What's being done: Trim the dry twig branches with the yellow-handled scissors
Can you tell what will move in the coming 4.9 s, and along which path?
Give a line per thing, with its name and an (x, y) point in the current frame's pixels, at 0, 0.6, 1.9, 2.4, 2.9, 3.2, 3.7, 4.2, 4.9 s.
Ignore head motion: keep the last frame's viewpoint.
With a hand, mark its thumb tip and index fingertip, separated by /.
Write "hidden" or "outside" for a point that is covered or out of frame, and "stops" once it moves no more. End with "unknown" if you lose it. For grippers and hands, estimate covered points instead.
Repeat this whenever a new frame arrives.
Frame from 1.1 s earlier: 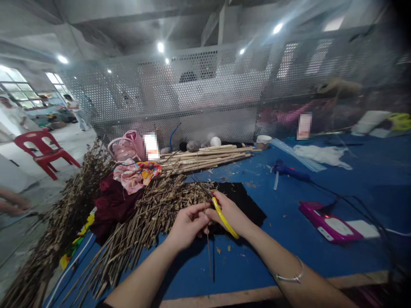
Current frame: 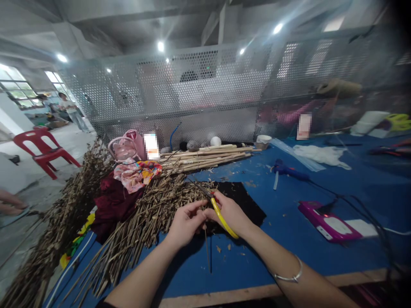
thin dry twig: (205, 233) (205, 230) (202, 225) (201, 223) stops
left hand: (208, 213)/(207, 202) (207, 211)/(207, 201) (203, 207)/(202, 198) stops
right hand: (205, 212)/(210, 203) (204, 214)/(209, 201) (204, 214)/(215, 210) (203, 217)/(211, 208) (202, 219)/(210, 206) (204, 217)/(214, 211) (203, 220)/(212, 210) (205, 217)/(216, 212) (204, 219)/(216, 213)

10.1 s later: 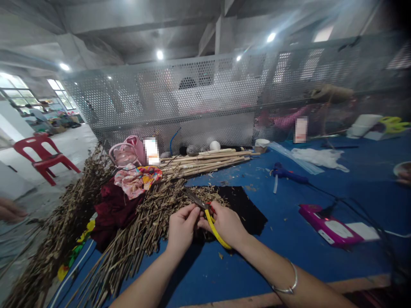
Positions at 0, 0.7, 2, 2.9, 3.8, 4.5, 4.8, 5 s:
left hand: (200, 209)/(202, 206) (203, 212)/(203, 210) (202, 210)/(206, 210) (198, 209)/(203, 214) (204, 212)/(205, 212) (201, 210)/(205, 215) (201, 210)/(205, 213) (200, 209)/(204, 207)
right hand: (200, 223)/(210, 215) (204, 218)/(211, 204) (202, 223)/(209, 211) (200, 225)/(208, 210) (200, 222)/(210, 211) (200, 223)/(208, 211) (201, 223)/(209, 211) (202, 219)/(212, 214)

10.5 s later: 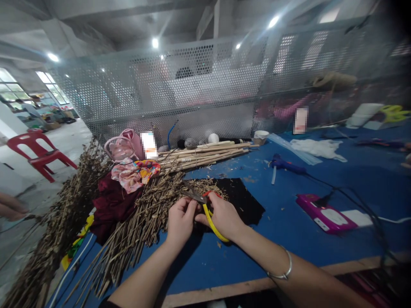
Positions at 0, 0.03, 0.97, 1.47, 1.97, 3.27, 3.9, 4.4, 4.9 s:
yellow-handled scissors: (205, 204) (205, 205) (204, 205) (204, 207) (205, 203) (204, 204) (204, 206) (216, 195) (213, 183)
left hand: (196, 201)/(199, 206) (195, 201)/(198, 207) (192, 199)/(194, 205) (190, 199)/(193, 206) (187, 197)/(189, 201) (188, 198)/(189, 204) (188, 199)/(190, 206) (162, 187)/(160, 185) (172, 194)/(173, 194)
right hand: (198, 217)/(207, 204) (198, 217)/(207, 204) (198, 220)/(206, 204) (196, 218)/(207, 208) (199, 215)/(208, 203) (198, 217)/(210, 207) (198, 217)/(211, 212) (210, 207)/(215, 200) (207, 191)/(218, 191)

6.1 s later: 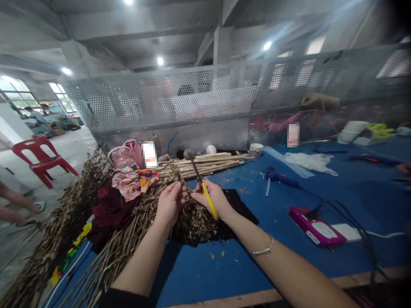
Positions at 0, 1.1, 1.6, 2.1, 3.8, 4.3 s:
yellow-handled scissors: (204, 186) (212, 196) (215, 195) (215, 195) (218, 201) (214, 200)
thin dry twig: (188, 191) (200, 205) (202, 202) (201, 201) (210, 214) (208, 214)
left hand: (183, 183)/(183, 183) (184, 191)/(183, 200) (196, 198)/(198, 206) (200, 202)/(198, 210) unknown
right hand: (193, 195)/(197, 193) (204, 211)/(206, 207) (202, 208)/(206, 202) (202, 204)/(208, 201) (218, 222)/(215, 215) (209, 218)/(210, 211)

